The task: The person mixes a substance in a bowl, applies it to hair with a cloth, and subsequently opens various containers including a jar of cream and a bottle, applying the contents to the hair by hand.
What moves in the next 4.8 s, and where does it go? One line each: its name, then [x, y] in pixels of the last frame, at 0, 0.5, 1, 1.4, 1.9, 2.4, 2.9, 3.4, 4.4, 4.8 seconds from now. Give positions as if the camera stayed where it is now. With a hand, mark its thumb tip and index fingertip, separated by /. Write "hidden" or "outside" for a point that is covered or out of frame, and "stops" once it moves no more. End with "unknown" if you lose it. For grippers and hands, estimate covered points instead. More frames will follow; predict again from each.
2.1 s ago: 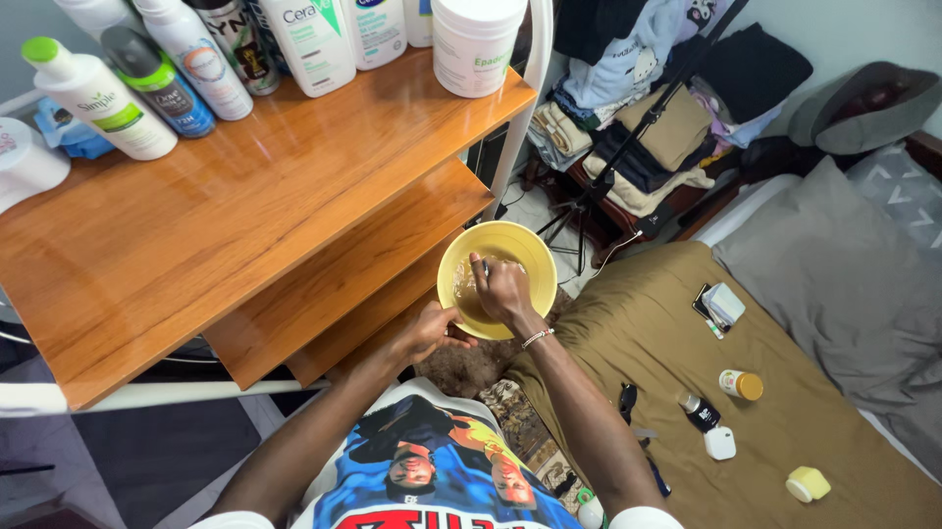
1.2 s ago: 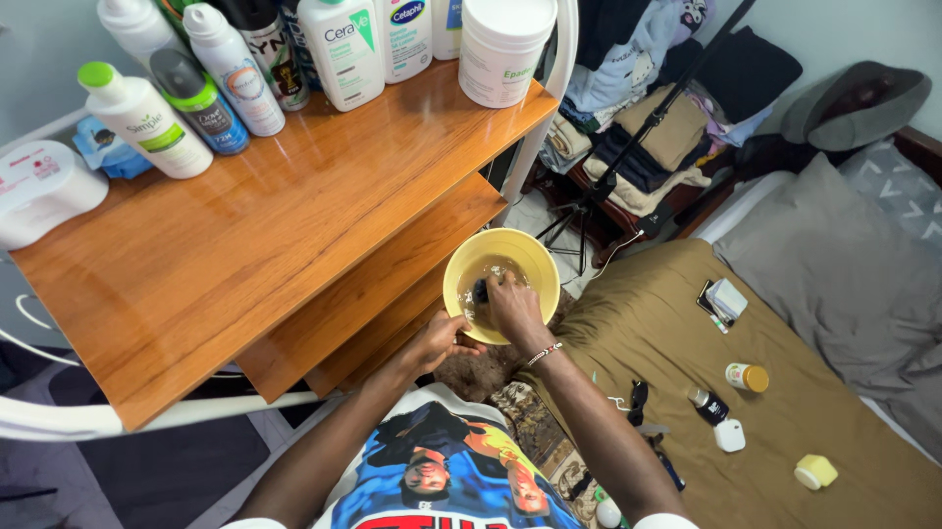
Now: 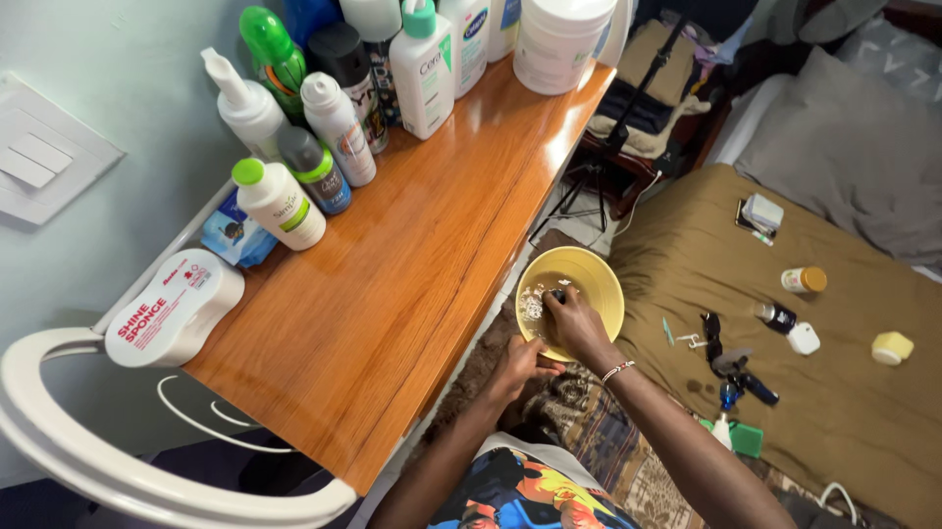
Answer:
yellow plastic bowl: [570, 303] [579, 343] [589, 336] [599, 336] [603, 335] [594, 329] [575, 322] [583, 327] [597, 318] [593, 293]
dark blue cloth: [555, 297] [549, 355] [584, 332] [584, 322] [593, 316] [604, 323] [573, 316] [577, 316] [601, 275] [597, 282]
left hand: [540, 343]/[552, 346] [546, 378]/[556, 380] [555, 367]/[569, 373] [562, 369]/[574, 374] [563, 366]/[574, 370] [559, 361]/[572, 369] [547, 358]/[561, 363] [550, 358]/[566, 367] [562, 344]/[576, 357] [556, 323]/[572, 332]
right hand: [547, 314]/[545, 299] [555, 340]/[542, 340] [566, 332]/[565, 318] [565, 318]/[566, 309] [580, 304]/[578, 323] [615, 292]/[591, 293] [553, 313]/[555, 308] [564, 295]/[557, 316] [587, 275]/[594, 276] [585, 281]/[584, 269]

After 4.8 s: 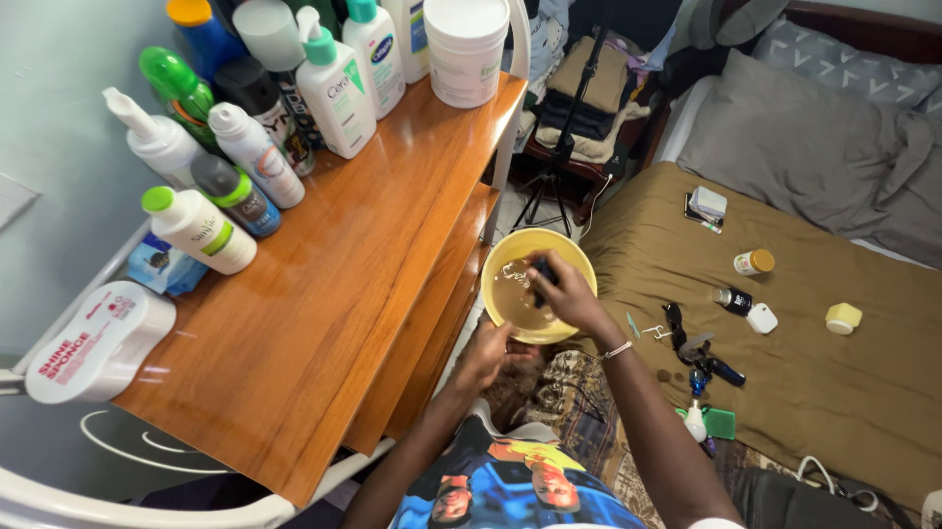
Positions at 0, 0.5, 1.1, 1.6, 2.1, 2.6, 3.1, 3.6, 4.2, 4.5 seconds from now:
yellow plastic bowl: [539, 285] [510, 250] [468, 212] [473, 188] stops
dark blue cloth: [542, 275] [573, 264] [619, 300] [603, 328] [653, 346] [683, 357] [714, 372] [642, 400] [661, 401] [616, 434]
white cream jar: [748, 264] [748, 264] [748, 264] [748, 264] [748, 264] [748, 264] [748, 264] [779, 274] [733, 306] [730, 345]
orange jar lid: [762, 260] [762, 260] [762, 260] [762, 260] [762, 260] [762, 260] [762, 260] [793, 276] [742, 285] [756, 323]
left hand: [513, 320]/[531, 326] [493, 295]/[507, 295] [467, 254]/[479, 250] [542, 286]/[548, 291] [638, 332]/[633, 329] [684, 350]/[683, 353] [678, 313]/[669, 303] [757, 292]/[784, 268] [706, 302]/[710, 295] [702, 329]/[706, 339]
right hand: [530, 275]/[529, 263] [577, 260]/[572, 244] [638, 301]/[627, 284] [608, 324]/[604, 318] [688, 350]/[669, 337] [670, 369]/[675, 365] [694, 368]/[703, 383] [636, 397]/[642, 403] [655, 412]/[672, 423] [623, 443]/[622, 441]

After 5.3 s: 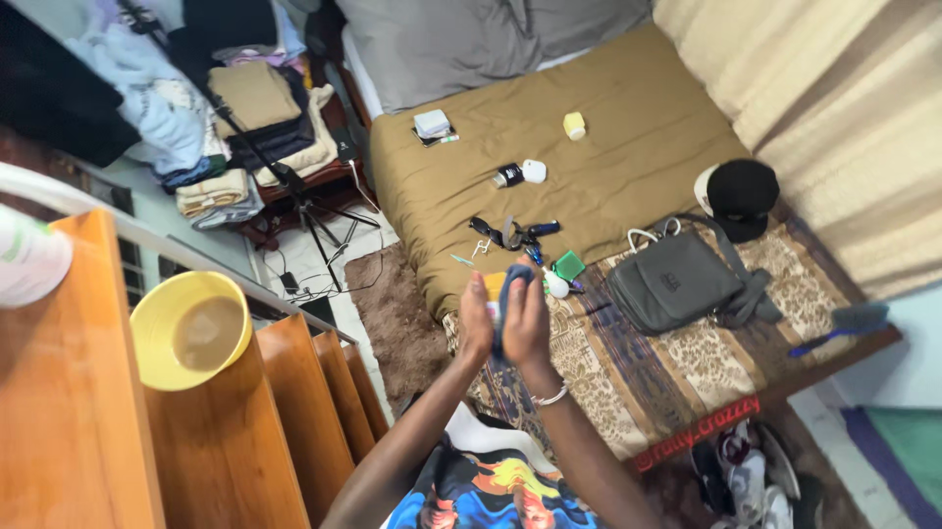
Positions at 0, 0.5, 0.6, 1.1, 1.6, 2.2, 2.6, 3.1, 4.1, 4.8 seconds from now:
dark blue cloth: [511, 298] [503, 336] [525, 359] outside [610, 520] [628, 496] outside outside [542, 494] [564, 431]
white cream jar: [495, 313] [537, 407] [546, 429] outside outside outside outside outside hidden outside
orange jar lid: [490, 309] [538, 406] [549, 428] outside outside outside outside outside outside outside
left hand: [470, 277]/[491, 293] [518, 350]/[521, 347] [533, 396]/[534, 376] outside/[601, 508] outside/[602, 484] outside/[541, 513] outside/[505, 507] [457, 505]/[477, 482] [582, 496]/[536, 456] [565, 509]/[510, 480]
right hand: [518, 281]/[522, 262] [495, 346]/[518, 311] [518, 366]/[529, 340] [620, 475]/[621, 489] outside [627, 481]/[628, 469] outside outside/[511, 522] [545, 496]/[549, 485] [558, 432]/[569, 428]

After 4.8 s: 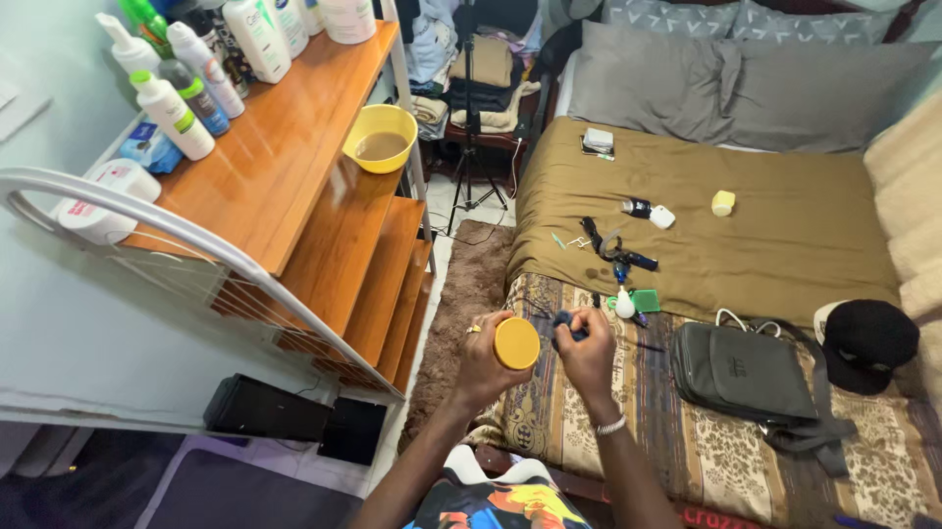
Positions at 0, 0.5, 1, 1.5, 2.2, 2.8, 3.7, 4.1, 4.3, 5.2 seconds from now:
dark blue cloth: [567, 326] [493, 322] [482, 334] [520, 314] [522, 308] [533, 319] [495, 335] [555, 298] [484, 325] [515, 331]
white cream jar: [514, 353] [500, 357] [486, 361] [505, 354] [503, 336] [507, 336] [495, 321] [506, 338] [502, 322] [492, 323]
orange jar lid: [517, 342] [506, 368] [477, 340] [508, 326] [504, 310] [505, 306] [494, 314] [489, 318] [486, 316] [473, 309]
left hand: [532, 366]/[510, 317] [519, 382]/[504, 345] [488, 348]/[499, 332] [483, 311]/[519, 314] [480, 302]/[507, 320] [473, 294]/[525, 306] [472, 301]/[497, 306] [481, 311]/[500, 314] [475, 297]/[500, 304] [465, 298]/[496, 299]
right hand: [562, 324]/[572, 327] [489, 292]/[488, 305] [489, 326]/[475, 321] [535, 303]/[509, 299] [519, 328]/[530, 301] [548, 315]/[531, 304] [492, 352]/[496, 333] [546, 293]/[556, 286] [497, 341]/[492, 320] [511, 339]/[511, 323]

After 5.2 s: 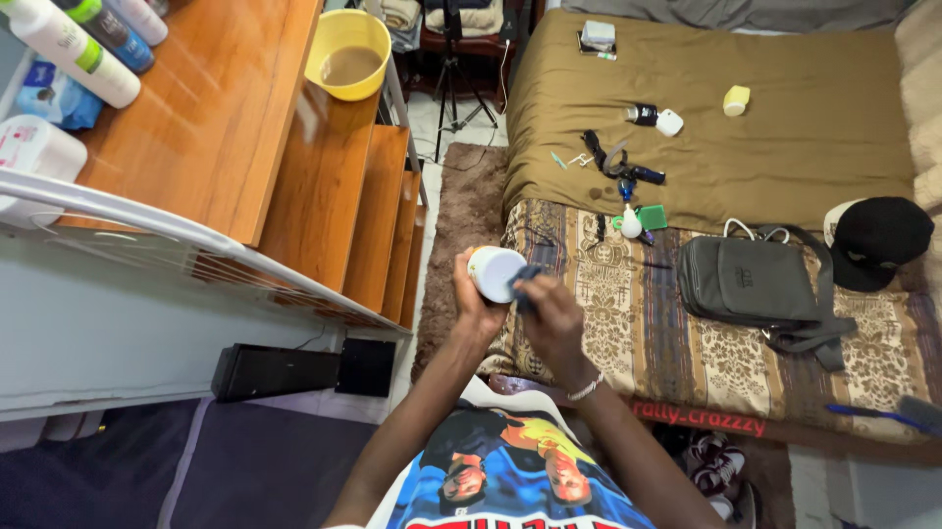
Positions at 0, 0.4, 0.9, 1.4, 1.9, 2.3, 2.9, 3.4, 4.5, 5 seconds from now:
dark blue cloth: [525, 287] [508, 279] [510, 304] [556, 279] [507, 240] [543, 272] [545, 281] [573, 279] [576, 336] [568, 427]
white cream jar: [497, 273] [492, 272] [504, 269] [487, 269] [503, 300] [512, 293] [517, 285] [538, 275] [559, 401] [567, 503]
orange jar lid: [475, 260] [479, 253] [484, 243] [467, 241] [490, 268] [502, 263] [503, 257] [524, 250] [470, 238] [468, 245]
left hand: [465, 249]/[498, 246] [471, 250]/[492, 252] [472, 244]/[496, 245] [451, 239]/[475, 235] [439, 258]/[479, 242] [490, 255]/[495, 243] [512, 250]/[499, 216] [525, 253]/[498, 219] [445, 229]/[482, 211] [429, 220]/[482, 210]
right hand: [521, 294]/[521, 280] [506, 287]/[502, 266] [506, 321]/[505, 304] [545, 280]/[553, 260] [513, 234]/[490, 243] [504, 285]/[533, 240] [524, 287]/[515, 266] [517, 293]/[548, 259] [576, 399]/[583, 348] [593, 506]/[585, 449]

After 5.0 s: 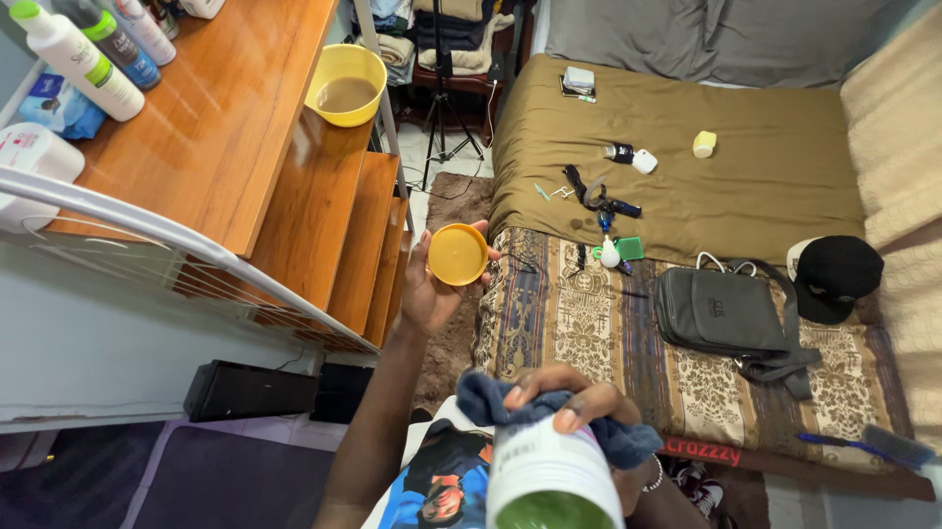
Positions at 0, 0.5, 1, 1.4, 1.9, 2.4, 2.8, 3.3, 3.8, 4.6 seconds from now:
dark blue cloth: [552, 411] [537, 396] [530, 296] [525, 291] [545, 306] [554, 282] [550, 290] [486, 289] [379, 278] [427, 223]
white cream jar: [552, 482] [528, 461] [500, 292] [498, 284] [510, 298] [516, 284] [516, 285] [451, 306] [407, 318] [421, 261]
orange jar lid: [458, 254] [459, 249] [487, 259] [491, 254] [494, 264] [501, 259] [497, 264] [428, 290] [387, 292] [409, 230]
left hand: [422, 230]/[472, 223] [423, 231]/[473, 221] [477, 264]/[493, 234] [482, 252]/[494, 231] [486, 271]/[507, 235] [489, 251]/[510, 228] [477, 261]/[488, 244] [432, 297]/[423, 266] [365, 284]/[400, 278] [433, 231]/[405, 206]
right hand: [575, 484]/[569, 430] [556, 483]/[540, 395] [486, 318]/[527, 270] [485, 314]/[519, 272] [481, 322]/[522, 275] [498, 295]/[520, 266] [501, 302]/[527, 271] [467, 294]/[461, 290] [374, 260]/[367, 255] [426, 213]/[412, 215]

